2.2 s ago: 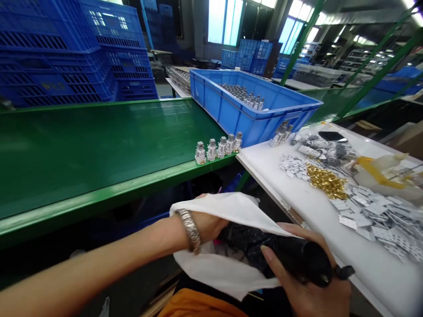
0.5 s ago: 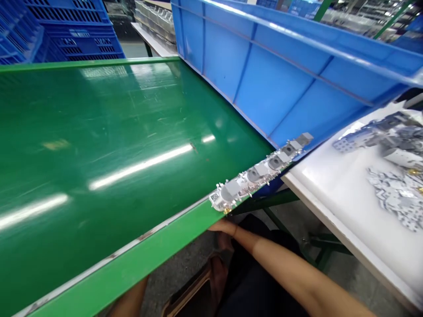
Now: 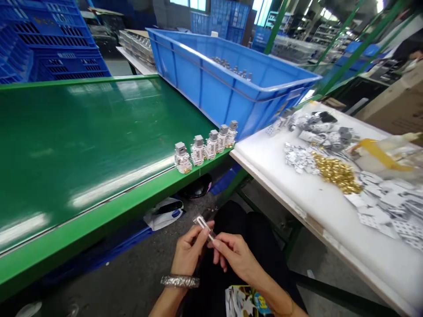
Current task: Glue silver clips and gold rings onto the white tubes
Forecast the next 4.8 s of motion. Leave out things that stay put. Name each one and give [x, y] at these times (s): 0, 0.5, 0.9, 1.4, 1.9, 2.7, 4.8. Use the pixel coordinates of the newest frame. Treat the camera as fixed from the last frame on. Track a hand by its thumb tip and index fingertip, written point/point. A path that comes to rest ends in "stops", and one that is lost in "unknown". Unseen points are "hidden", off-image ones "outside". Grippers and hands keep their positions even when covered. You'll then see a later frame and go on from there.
white bent drinking straw: [206, 229] [254, 234] [264, 241] [261, 243] [260, 241] [257, 232] [273, 232]
clear straw wrapper: [206, 229] [254, 234] [264, 237] [261, 242] [262, 240] [257, 232] hidden
left hand: [206, 227]/[208, 229] [243, 232]/[241, 233] [268, 258]/[263, 258] [263, 256]/[260, 259] [253, 253]/[250, 252] [253, 243]/[253, 245] [213, 192]/[213, 195]
right hand: [212, 240]/[207, 250] [268, 235]/[260, 240] [267, 235]/[259, 244] [267, 239]/[256, 236] [282, 222]/[272, 226] [265, 220]/[262, 229] [273, 235]/[269, 249]

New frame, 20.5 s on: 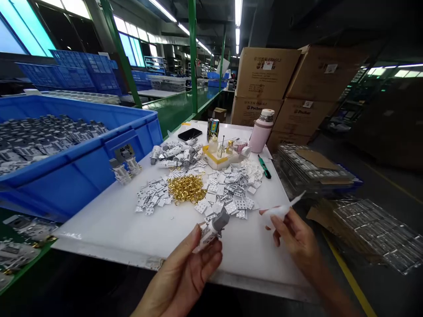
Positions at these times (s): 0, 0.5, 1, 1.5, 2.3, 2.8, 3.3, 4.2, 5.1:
white tube with gray tip: [211, 229] [204, 239] [197, 238] [199, 240] [198, 240] [199, 241] [198, 241] [197, 242] [174, 247]
white glue squeeze bottle: [276, 214] [278, 233] [266, 238] [257, 238] [255, 241] [254, 242] [269, 254] [256, 253] [269, 214]
left hand: [205, 231]/[205, 228] [199, 233]/[210, 222] [198, 237]/[201, 222] [198, 238]/[204, 225] [198, 233]/[204, 223] [197, 234]/[205, 224] [196, 234]/[206, 226] [195, 233]/[205, 225] [175, 241]/[178, 227]
right hand: [272, 217]/[269, 220] [282, 226]/[273, 232] [261, 229]/[255, 230] [247, 229]/[244, 233] [242, 232]/[244, 234] [242, 232]/[243, 233] [261, 245]/[259, 242] [244, 246]/[249, 245] [265, 221]/[277, 210]

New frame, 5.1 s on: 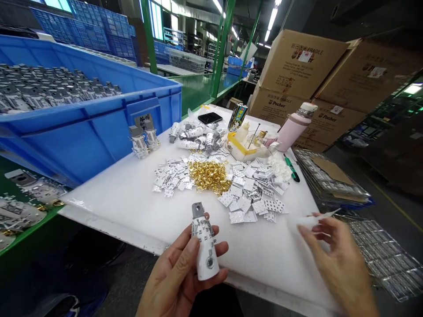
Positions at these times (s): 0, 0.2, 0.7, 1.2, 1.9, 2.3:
white tube with gray tip: [204, 242] [206, 240] [196, 247] [200, 241] [213, 242] [216, 242]
gold ring: hidden hidden hidden [223, 204] [251, 246] [244, 260]
left hand: [208, 235]/[206, 218] [206, 234]/[207, 220] [201, 241]/[199, 219] [200, 235]/[206, 218] [210, 238]/[211, 216] [219, 243]/[216, 225]
right hand: [305, 230]/[316, 220] [272, 227]/[268, 227] [225, 198]/[224, 201] [226, 204]/[228, 208] [249, 257]/[251, 242] [243, 269]/[243, 258]

